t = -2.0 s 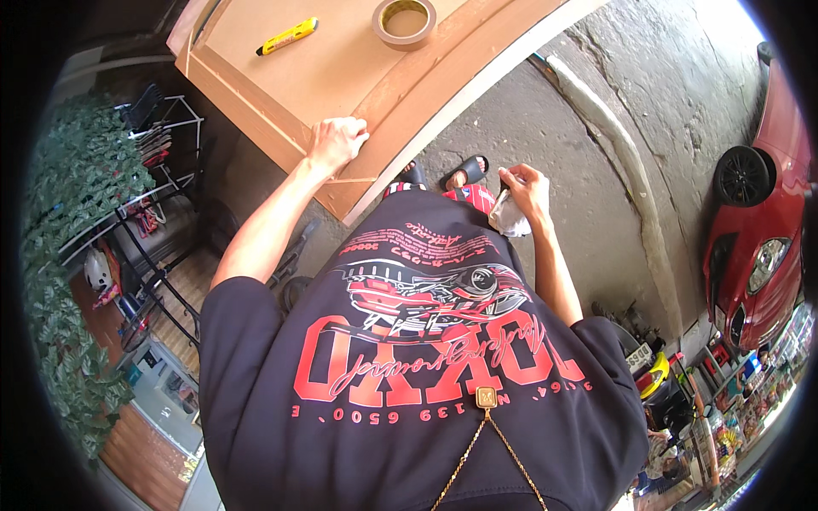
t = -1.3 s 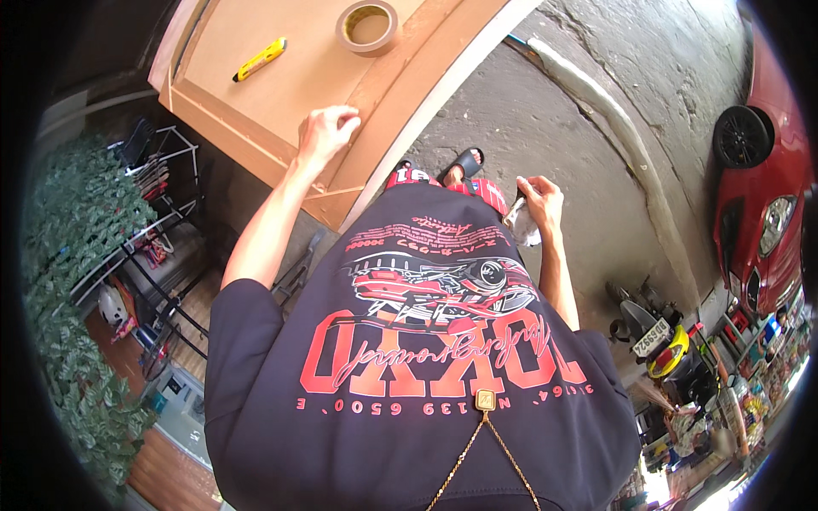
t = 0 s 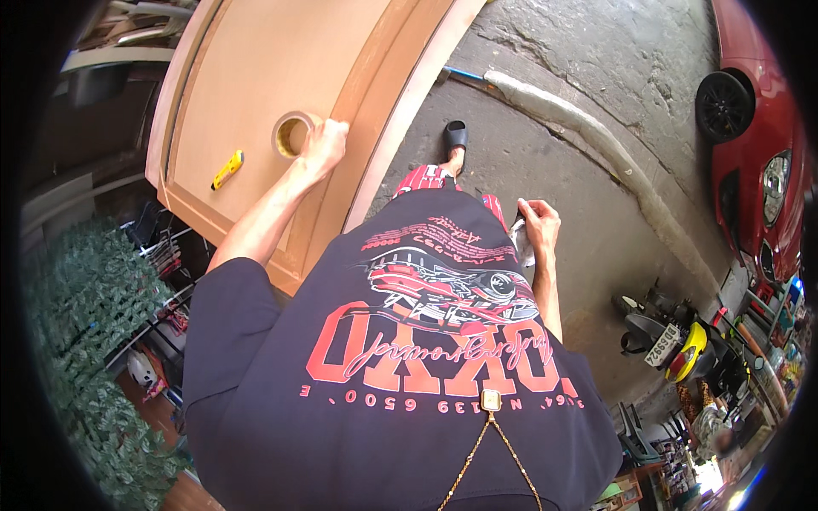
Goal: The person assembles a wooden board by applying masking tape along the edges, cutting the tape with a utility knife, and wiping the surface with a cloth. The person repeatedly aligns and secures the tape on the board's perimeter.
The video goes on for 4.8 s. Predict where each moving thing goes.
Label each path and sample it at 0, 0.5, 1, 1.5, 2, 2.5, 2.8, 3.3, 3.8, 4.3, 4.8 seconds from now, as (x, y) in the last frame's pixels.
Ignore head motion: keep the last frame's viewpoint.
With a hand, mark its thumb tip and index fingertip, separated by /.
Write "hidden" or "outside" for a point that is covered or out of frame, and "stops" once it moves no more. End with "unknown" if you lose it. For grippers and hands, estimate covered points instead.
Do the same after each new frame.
crumpled white cloth: (521, 243) (542, 200) (553, 183) (566, 143) (594, 90) (512, 15) (515, 26) (357, 51) stops
left hand: (343, 134)/(340, 133) (358, 114)/(353, 111) (387, 68)/(380, 66) (405, 31)/(398, 31) (401, 28)/(402, 25) outside outside (281, 143)/(269, 151) (254, 253)/(262, 275) (243, 250)/(258, 279) (236, 252)/(245, 272)
right hand: (522, 202)/(527, 205) (544, 152)/(548, 159) (548, 132)/(553, 139) (553, 99)/(558, 104) (575, 47)/(578, 52) outside outside outside outside outside outside

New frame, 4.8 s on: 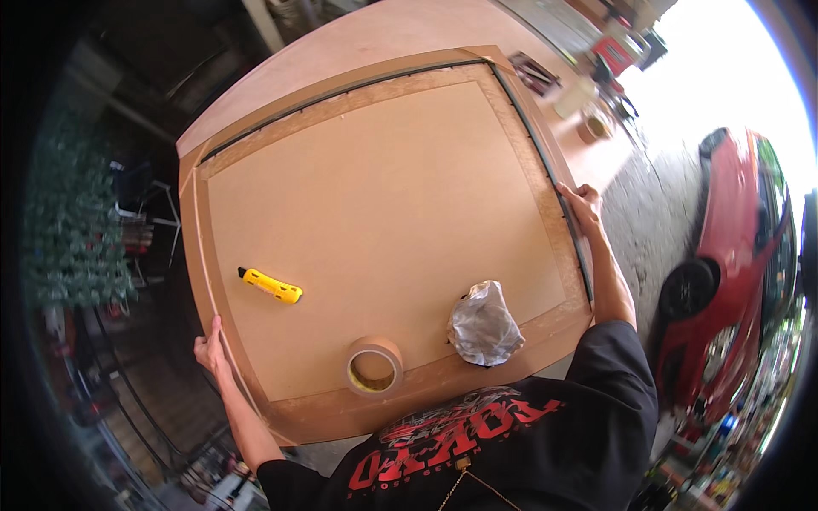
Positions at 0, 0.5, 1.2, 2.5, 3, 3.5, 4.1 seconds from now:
large wooden framed board: (377, 230) (401, 216) (433, 183) (467, 188) (453, 199) (418, 192) (428, 178)
left hand: (216, 318)/(214, 340) (212, 296)/(210, 321) (221, 172)/(206, 195) (486, 373)/(472, 363) (473, 377)/(468, 362) (453, 389)/(458, 380) (355, 358)/(363, 383)
right hand: (558, 186)/(573, 202) (555, 200)/(570, 216) (588, 227)/(592, 251) (586, 217)/(569, 224) (604, 190)/(598, 187) (440, 45)/(455, 48) (455, 44)/(475, 48)

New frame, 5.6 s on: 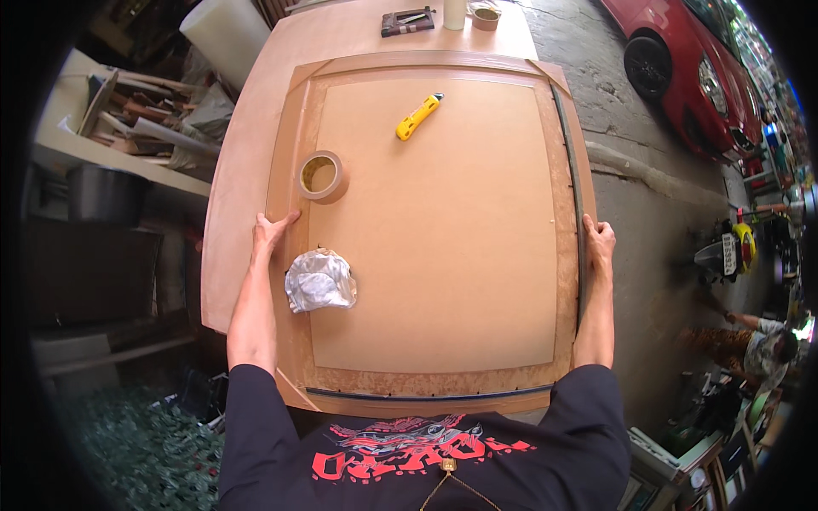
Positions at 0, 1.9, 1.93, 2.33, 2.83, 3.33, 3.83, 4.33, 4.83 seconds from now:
brown tape roll: (486, 18) (486, 18) (486, 18) (486, 18) (486, 18) (523, 65) (595, 147) (598, 282) (578, 317)
left hand: (296, 211)/(262, 215) (500, 406)/(490, 408) (501, 408)/(491, 411) (520, 289)/(481, 309) (531, 222)/(503, 234) (565, 90)/(526, 122) (599, 176)/(598, 180) (584, 389)/(585, 393) (562, 410)/(561, 417)
right hand: (585, 215)/(592, 229) (565, 298)/(561, 269) (564, 300)/(562, 271) (599, 219)/(592, 196) (543, 122)/(529, 114) (533, 44)/(534, 52) (616, 130)/(581, 133) (618, 270)/(603, 273) (601, 321)/(593, 316)

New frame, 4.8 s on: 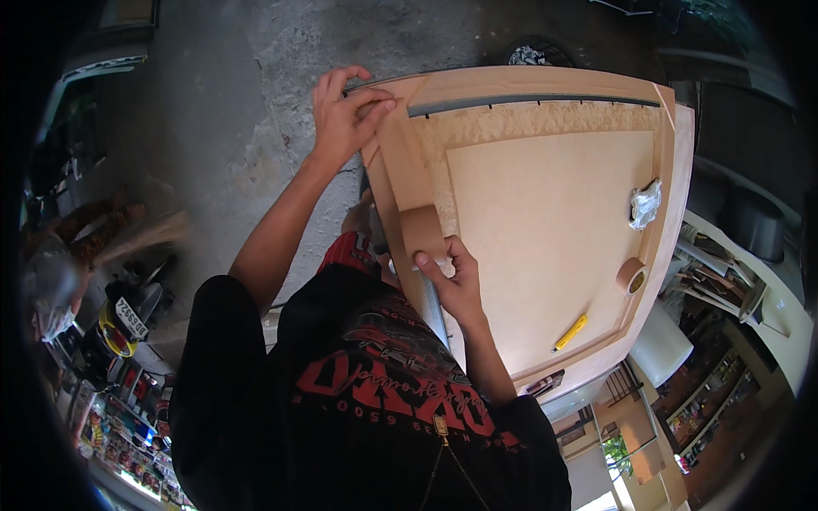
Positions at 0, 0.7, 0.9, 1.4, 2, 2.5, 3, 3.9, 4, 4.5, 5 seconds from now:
left hand: (390, 104)/(386, 92) (388, 105)/(382, 98) (391, 105)/(384, 94) (387, 105)/(378, 95) (398, 91)/(384, 85) (399, 92)/(374, 84) (392, 110)/(385, 107) (404, 103)/(392, 101) (395, 112)/(386, 109) (414, 93)/(409, 77) (394, 109)/(388, 99)
right hand: (417, 256)/(424, 253) (413, 268)/(425, 268) (414, 266)/(426, 267) (415, 266)/(423, 265) (423, 261)/(430, 260) (422, 257)/(428, 259) (421, 259)/(430, 257) (418, 250)/(420, 236) (415, 250)/(418, 233) (413, 260)/(419, 242) (415, 265)/(420, 244)

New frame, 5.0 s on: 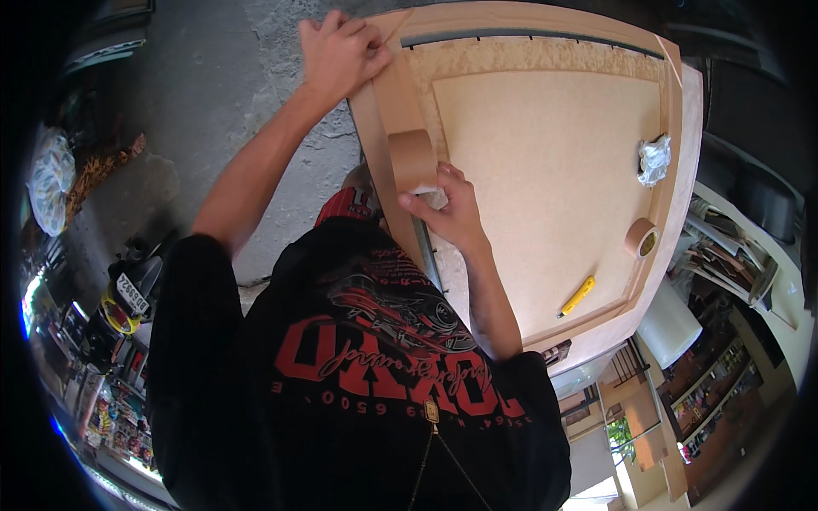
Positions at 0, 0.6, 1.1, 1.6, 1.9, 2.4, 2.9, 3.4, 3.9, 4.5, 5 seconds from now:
brown tape roll: (413, 161) (413, 157) (409, 153) (441, 231) (454, 297) (457, 322) (459, 313) (458, 316) (452, 300) (470, 379) (469, 372)
left hand: (380, 48)/(374, 39) (397, 24)/(386, 23) (374, 51)/(390, 28) (378, 49)/(396, 24) (383, 47)/(396, 20) (380, 45)/(397, 19) (380, 46)/(397, 19) (406, 98)/(414, 55) (453, 253)/(460, 222) (476, 222)/(464, 177) (477, 229)/(467, 185)
right hand: (401, 200)/(408, 180) (401, 194)/(407, 176) (401, 189)/(409, 167) (434, 249)/(434, 242) (443, 310)/(444, 298) (450, 317)/(442, 310) (456, 286)/(444, 300) (459, 280)/(443, 298) (472, 282)/(459, 261) (467, 383)/(468, 374) (462, 364)/(455, 358)

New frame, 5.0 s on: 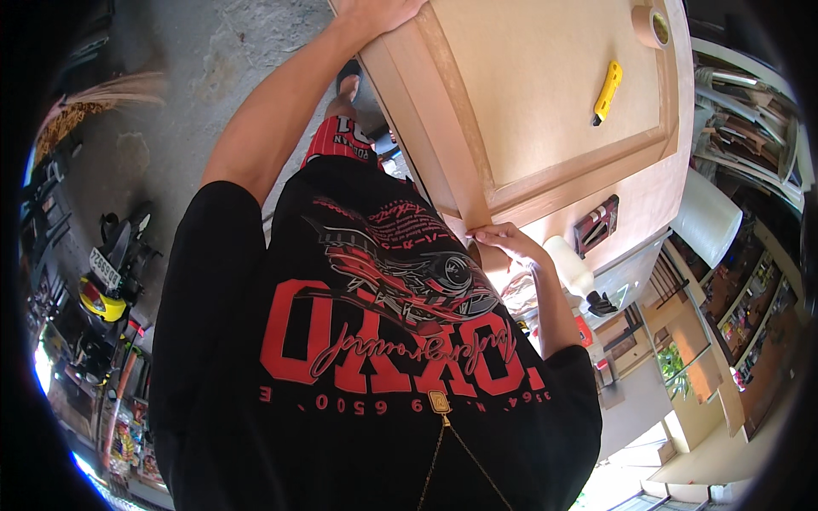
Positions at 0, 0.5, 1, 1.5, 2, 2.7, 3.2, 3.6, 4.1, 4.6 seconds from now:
brown tape roll: (492, 250) (484, 249) (479, 247) (489, 233) (487, 265) (498, 261) (476, 246) (471, 245) (471, 240) (470, 234)
left hand: outside (447, 217)/(468, 186) (440, 212)/(443, 206) (468, 208)/(475, 200) (455, 204)/(471, 191) (459, 200)/(497, 190) (475, 195)/(493, 190) (456, 196)/(459, 195) (463, 206)/(468, 203) (457, 210)/(472, 204)
right hand: (477, 234)/(468, 236) (475, 212)/(460, 231) (468, 273)/(477, 261) (486, 249)/(487, 244) (487, 263)/(489, 265) (486, 267)/(499, 249) (475, 245)/(481, 234) (472, 241)/(475, 230) stops

